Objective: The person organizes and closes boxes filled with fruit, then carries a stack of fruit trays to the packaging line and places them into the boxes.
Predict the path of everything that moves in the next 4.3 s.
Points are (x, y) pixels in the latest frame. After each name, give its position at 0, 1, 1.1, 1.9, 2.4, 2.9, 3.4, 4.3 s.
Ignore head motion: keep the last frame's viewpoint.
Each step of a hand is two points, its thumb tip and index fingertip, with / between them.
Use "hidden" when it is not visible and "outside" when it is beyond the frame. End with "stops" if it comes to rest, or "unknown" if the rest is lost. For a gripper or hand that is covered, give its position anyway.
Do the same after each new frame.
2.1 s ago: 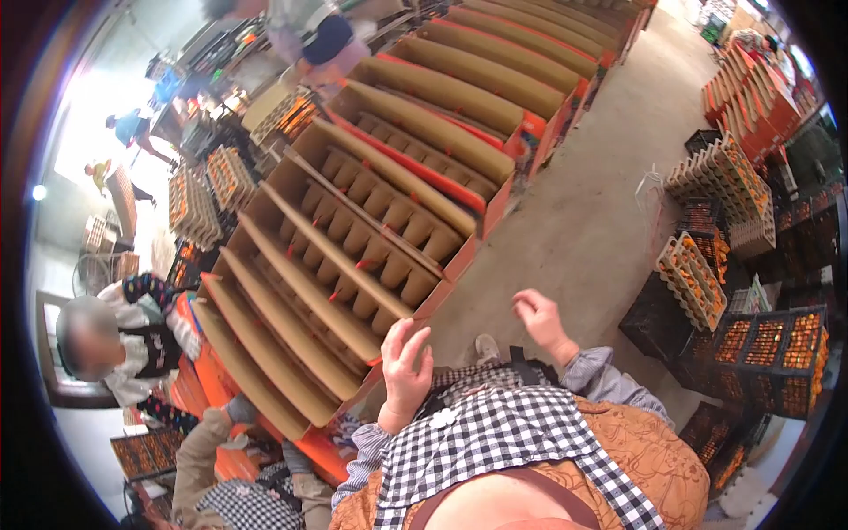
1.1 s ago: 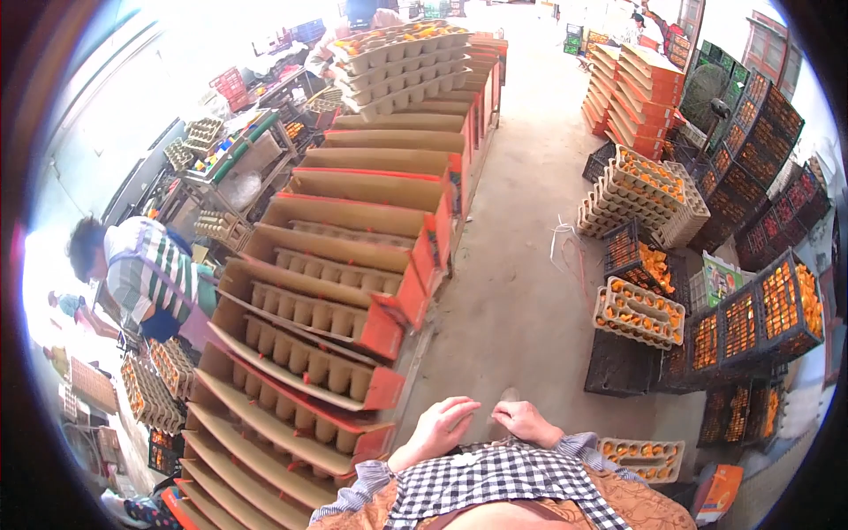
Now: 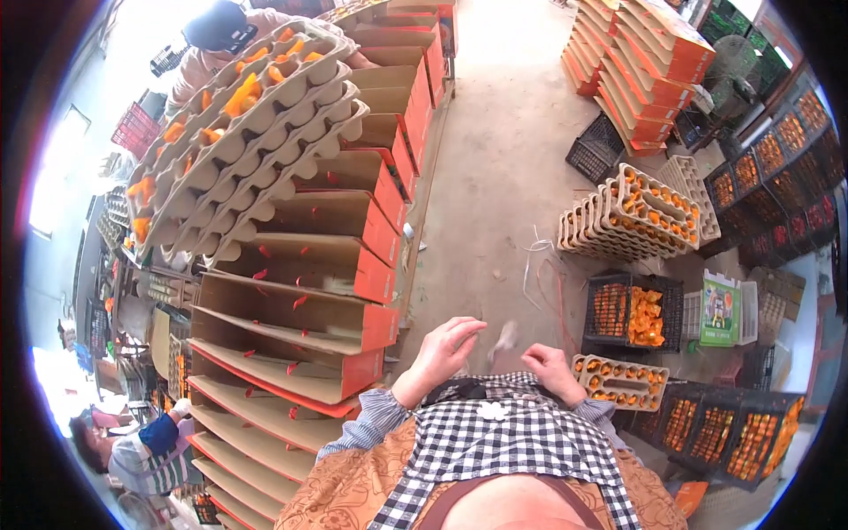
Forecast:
left hand: (474, 339)/(481, 325) (518, 89)/(521, 84) (516, 80)/(520, 76) (501, 20)/(501, 18) (479, 8)/(476, 7) (463, 2)/(456, 3) outside/(454, 0) outside
right hand: (526, 359)/(526, 358) (550, 114)/(547, 115) (551, 106)/(548, 107) (539, 35)/(537, 37) (496, 1)/(495, 2) outside outside outside

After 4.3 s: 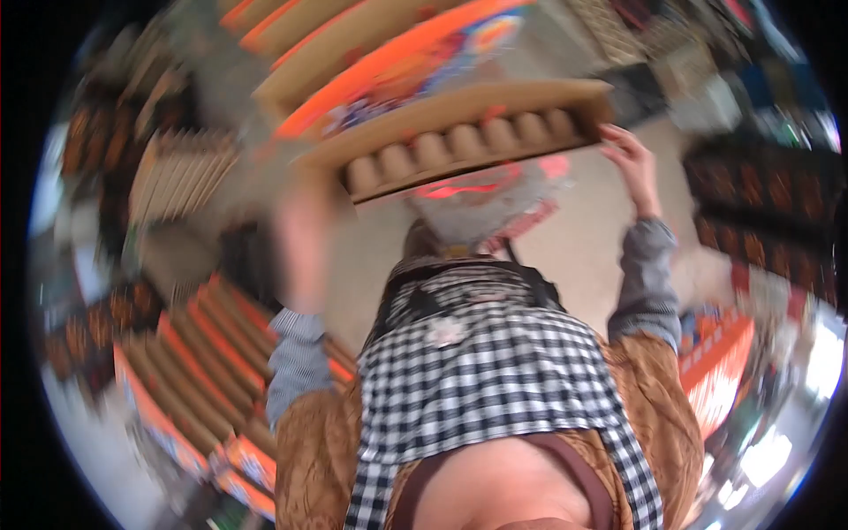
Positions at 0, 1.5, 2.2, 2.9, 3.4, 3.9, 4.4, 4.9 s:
orange cardboard gift box: (457, 146) (460, 156) (457, 159) (451, 156) (470, 153) (474, 150) (445, 157) (428, 164)
left hand: (315, 222)/(309, 202) (410, 199)/(398, 186) (335, 221)/(317, 204) (364, 149)/(364, 114) (436, 174)/(432, 130) (432, 163)/(449, 132) (429, 162)/(443, 132) (360, 188)/(375, 162)
right hand: (600, 148)/(600, 129) (561, 150)/(571, 124) (587, 114)/(593, 108) (587, 116)/(594, 113) (576, 117)/(584, 119) (613, 125)/(620, 110) (476, 144)/(450, 122) (483, 143)/(456, 122)

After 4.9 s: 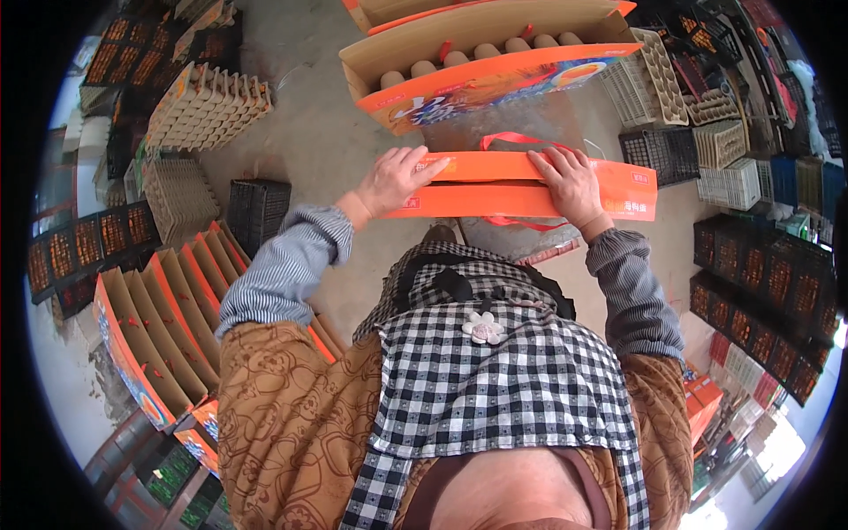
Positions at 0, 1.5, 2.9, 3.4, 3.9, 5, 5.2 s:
orange cardboard gift box: (504, 185) (530, 187) (525, 202) (510, 193) stops
orange cardboard gift box: (488, 66) (488, 66) (488, 66) (499, 57) (508, 100) (504, 94) (507, 92)
left hand: (418, 182)/(443, 162) (520, 175)/(536, 152) (474, 225)/(487, 168) (384, 122)/(362, 95) (385, 136)/(376, 130) (454, 136)/(449, 92) (459, 134)/(451, 103)
right hand: (550, 177)/(533, 150) (619, 189)/(610, 164) (570, 222)/(562, 168) (634, 70)/(646, 46) (641, 139)/(652, 127) (624, 118)/(645, 106) (581, 136)/(591, 95)

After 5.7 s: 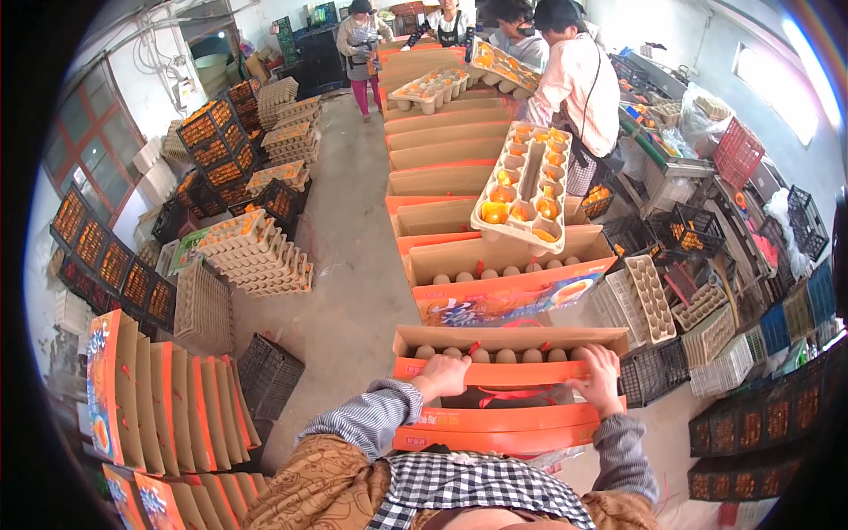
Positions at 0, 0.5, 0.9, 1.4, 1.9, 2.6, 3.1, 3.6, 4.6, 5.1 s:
left hand: (467, 384)/(464, 365) (468, 384)/(465, 365) (447, 377)/(445, 350) (423, 339)/(419, 333) (464, 341)/(458, 336) (488, 368)/(501, 340) (485, 360)/(506, 342) (478, 362)/(495, 340) (446, 356)/(463, 336) (498, 356)/(511, 333)
right hand: (579, 376)/(594, 352) (606, 343)/(617, 340) (615, 342)/(621, 343) (616, 340)/(620, 341) (612, 339)/(617, 340) (610, 344)/(612, 345) (542, 357)/(543, 334) (521, 356)/(511, 331) (519, 353)/(509, 332) (553, 358)/(544, 333)

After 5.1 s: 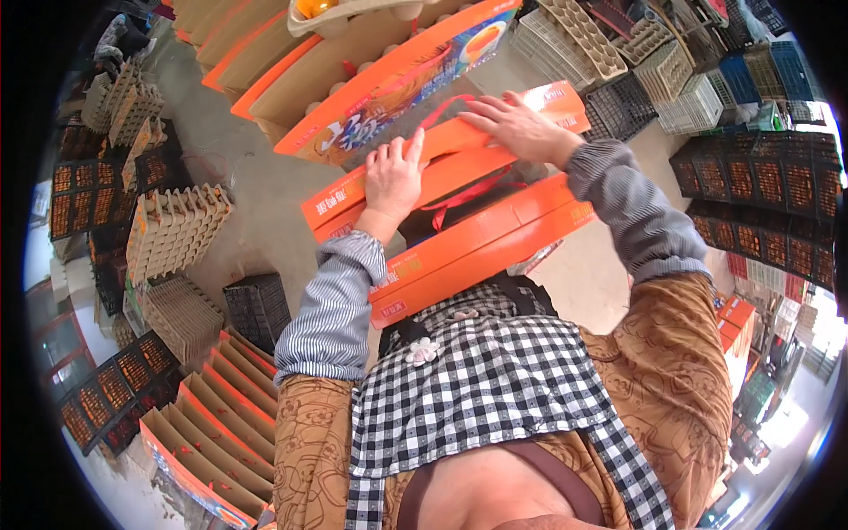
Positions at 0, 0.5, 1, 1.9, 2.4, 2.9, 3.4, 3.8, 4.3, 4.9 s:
orange cardboard gift box: (448, 162) (454, 161) (457, 158) (438, 166) (473, 178) (424, 167) stops
orange cardboard gift box: (391, 86) (391, 86) (391, 86) (391, 86) (391, 86) (365, 88) (380, 115) (384, 117) (386, 108) (396, 123)
left hand: (421, 164)/(419, 130) (438, 158)/(444, 124) (436, 156)/(448, 124) (386, 227)/(375, 167) (407, 221)/(407, 188) (311, 155)/(304, 154) (274, 197)/(270, 184) (272, 179)/(274, 174) (342, 163)/(325, 123) (344, 180)/(335, 163)
right hand: (489, 136)/(461, 112) (505, 122)/(474, 110) (548, 112)/(521, 93) (510, 100)/(517, 73) (512, 105)/(519, 86) (481, 48)/(481, 41) (553, 82)/(560, 56) (508, 55)/(520, 57) (510, 60)/(532, 43) (487, 111)/(472, 77)

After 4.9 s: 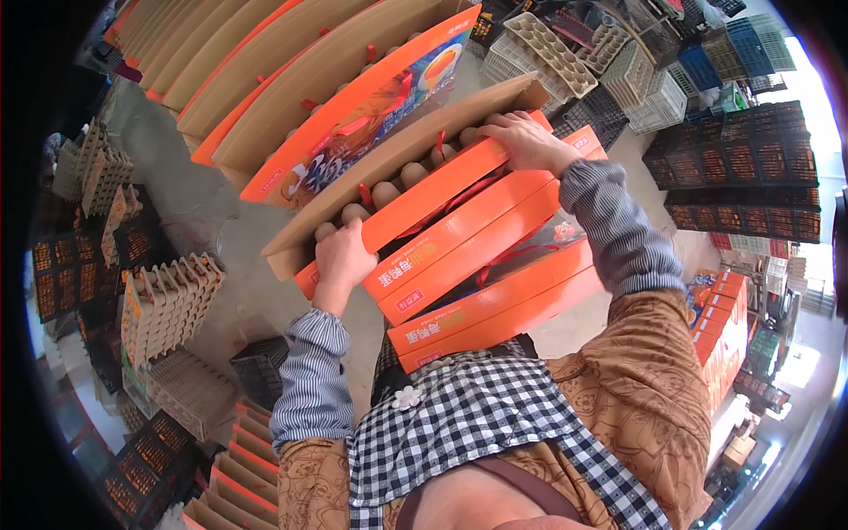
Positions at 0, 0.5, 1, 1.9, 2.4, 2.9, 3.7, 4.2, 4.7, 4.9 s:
left hand: (368, 252)/(355, 235) (374, 255)/(363, 237) (282, 267)/(275, 258) (372, 201)/(379, 170) (402, 206)/(391, 161) (384, 203)/(395, 169) (405, 180)/(409, 148) (399, 183)/(408, 149) (403, 180)/(409, 149) (398, 189)/(398, 158)
right hand: (503, 164)/(485, 131) (510, 103)/(513, 102) (515, 103)/(522, 98) (517, 101)/(520, 95) (522, 100)/(524, 100) (470, 150)/(455, 126) (464, 153)/(432, 135) (504, 125)/(483, 108) (439, 171)/(424, 135) (424, 175)/(404, 147)

